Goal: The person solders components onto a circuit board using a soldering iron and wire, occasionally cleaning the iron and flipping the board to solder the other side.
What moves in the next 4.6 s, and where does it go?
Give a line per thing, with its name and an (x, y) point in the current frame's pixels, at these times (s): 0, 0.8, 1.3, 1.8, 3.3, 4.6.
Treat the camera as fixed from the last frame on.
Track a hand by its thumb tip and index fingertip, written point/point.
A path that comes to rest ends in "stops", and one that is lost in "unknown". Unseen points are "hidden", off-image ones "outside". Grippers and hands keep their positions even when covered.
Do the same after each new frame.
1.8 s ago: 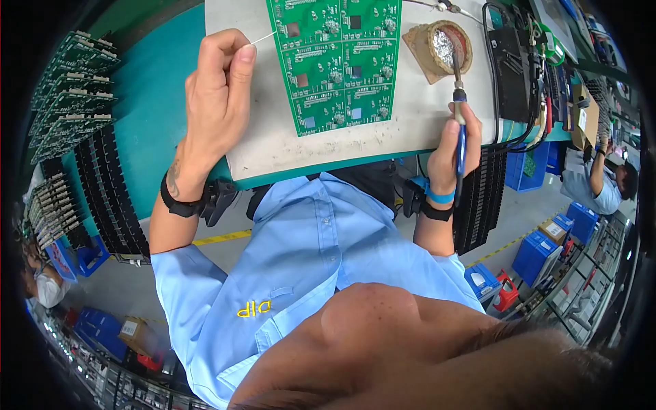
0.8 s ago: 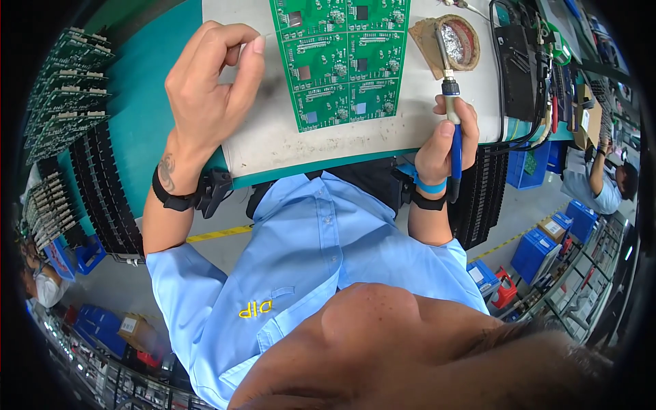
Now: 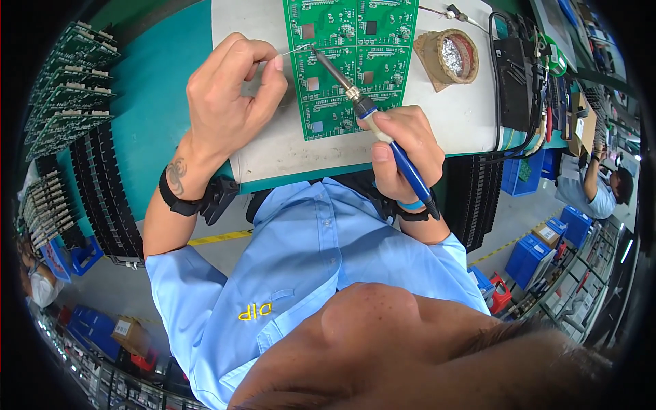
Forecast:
blue-handled soldering iron: (371, 117) (368, 117) (389, 128) (452, 121) (381, 120) (453, 126)
left hand: (276, 60)/(270, 63) (277, 61)/(273, 64) (277, 62)/(271, 64) (281, 65)/(269, 62) (286, 60)/(281, 55) (285, 56)/(271, 54)
right hand: (373, 143)/(376, 113) (367, 143)/(372, 113) (391, 153)/(397, 120) (449, 140)/(463, 114) (381, 143)/(387, 114) (434, 141)/(447, 119)

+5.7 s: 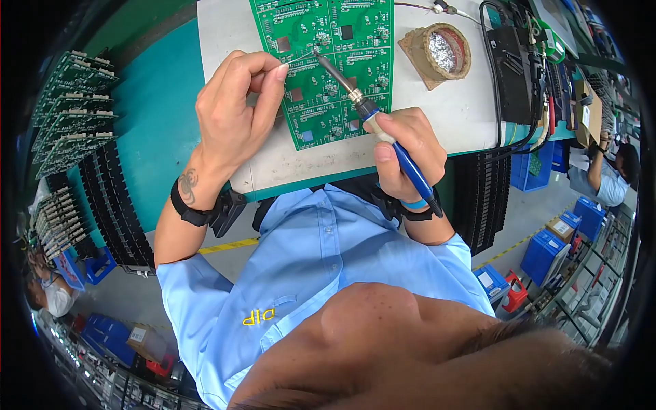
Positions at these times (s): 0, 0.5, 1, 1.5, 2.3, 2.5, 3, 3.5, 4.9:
blue-handled soldering iron: (372, 119) (372, 119) (387, 129) (461, 117) (410, 120) (381, 108) (376, 107) (385, 107) (425, 102)
thin silver solder wire: hidden (301, 60) (289, 59) (274, 43) (290, 47) (295, 50) (297, 49) (298, 48) (293, 44)
right hand: (376, 142)/(379, 112) (374, 142)/(376, 114) (394, 148)/(394, 120) (454, 133)/(464, 108) (414, 142)/(420, 111) (387, 133)/(386, 105) (380, 129)/(382, 103) (387, 132)/(388, 102) (421, 129)/(431, 99)

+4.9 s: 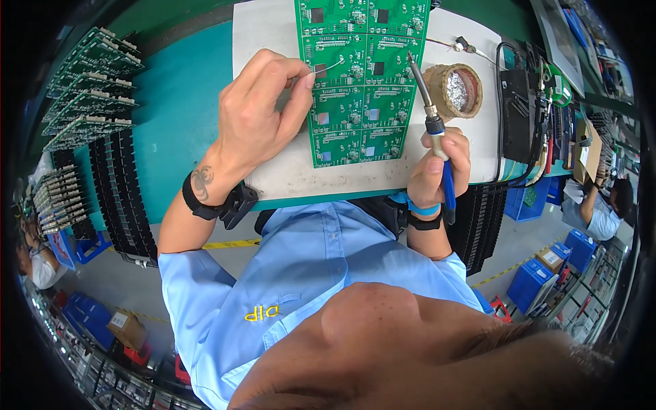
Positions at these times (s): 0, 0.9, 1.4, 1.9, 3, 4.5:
blue-handled soldering iron: (437, 138) (423, 139) (399, 137) (396, 134) (409, 140) (398, 137)
thin silver solder wire: (326, 69) (324, 69) (331, 70) (333, 68) (333, 67) (342, 69)
left hand: (307, 77)/(305, 72) (305, 77)/(305, 72) (311, 79)/(310, 72) (314, 78)/(314, 70) (317, 75)/(316, 71) (324, 76)/(324, 74)
right hand: (430, 163)/(443, 136) (413, 155)/(436, 139) (397, 156)/(408, 138) (392, 152)/(402, 135) (400, 158)/(414, 140) (392, 156)/(406, 136)

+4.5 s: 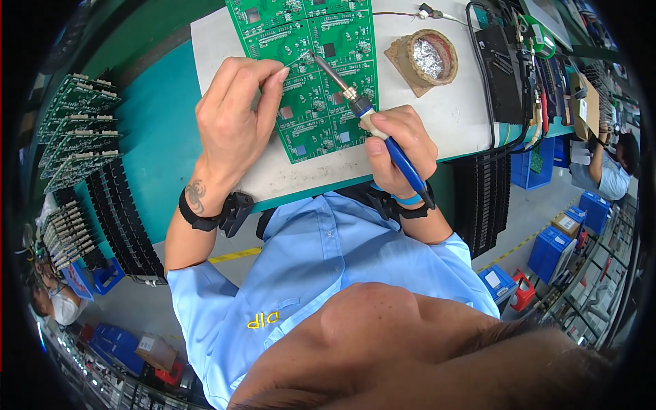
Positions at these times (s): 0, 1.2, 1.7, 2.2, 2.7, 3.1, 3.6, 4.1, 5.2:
blue-handled soldering iron: (367, 117) (368, 105) (402, 116) (385, 110) (369, 104) (394, 114) (435, 117) (369, 106) (443, 104)
thin silver solder wire: (295, 60) (295, 48) (290, 49) (294, 47) (295, 47) (278, 50) (288, 59) (291, 48) (289, 48)
left hand: (280, 72)/(278, 69) (280, 61)/(278, 58) (277, 63)/(271, 60) (279, 60)/(278, 56) (280, 59)/(280, 55) (266, 64)/(266, 61) (270, 72)/(265, 68) (277, 59)/(273, 57) (276, 60)/(272, 59)
right hand: (365, 138)/(375, 114) (363, 128)/(374, 103) (403, 136)/(414, 115) (392, 131)/(401, 106) (368, 126)/(376, 100) (393, 139)/(401, 113) (431, 138)/(441, 115) (366, 130)/(375, 101) (442, 123)/(453, 104)

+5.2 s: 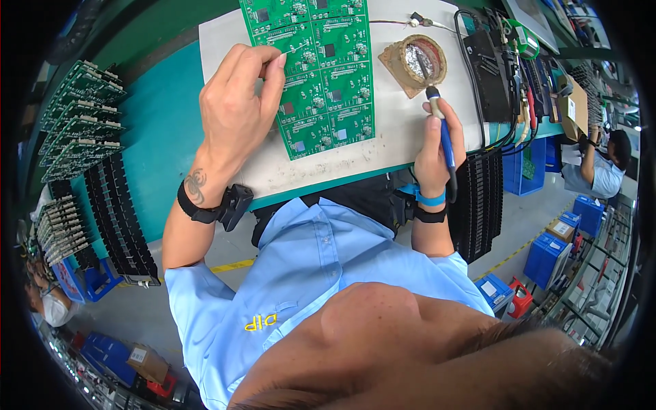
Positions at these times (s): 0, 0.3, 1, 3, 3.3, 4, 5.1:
blue-handled soldering iron: (436, 105) (382, 107) (374, 101) hidden (426, 107) (429, 107) (379, 128)
thin silver solder wire: (293, 49) (296, 48) (295, 47) (239, 38) (233, 33) (265, 45) (295, 73)
left hand: (281, 60)/(277, 58) (283, 58)/(280, 56) (282, 59)/(279, 57) (232, 55)/(232, 57) (222, 48)/(219, 40) (245, 58)/(241, 58) (273, 81)/(268, 81)
right hand: (435, 123)/(445, 104) (389, 128)/(394, 101) (371, 123)/(378, 99) unknown

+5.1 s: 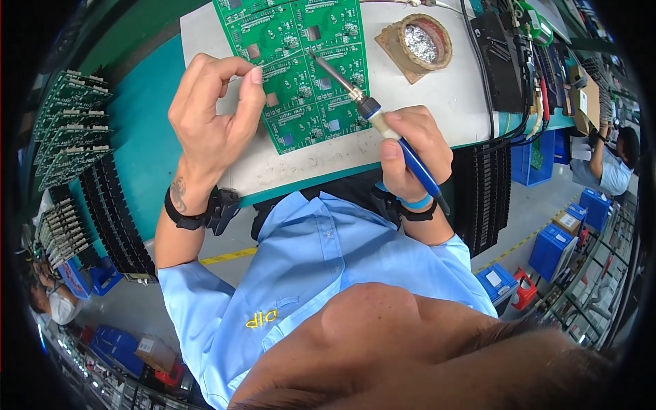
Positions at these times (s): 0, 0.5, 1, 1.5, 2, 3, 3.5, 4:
thin silver solder wire: (279, 60) (282, 61) (284, 60) (288, 59) (291, 60) (298, 57) (301, 55) (303, 56)
left hand: (256, 70)/(249, 71) (260, 71)/(255, 69) (263, 70)/(258, 69) (270, 69)/(264, 66) (273, 71)/(266, 68) (280, 69)/(273, 65) (283, 69)/(277, 66) (287, 71)/(282, 66)
right hand: (382, 142)/(389, 113) (373, 132)/(381, 107) (373, 133)/(382, 106) (369, 136)/(378, 111) (371, 137)/(379, 114) (382, 134)/(390, 109) stops

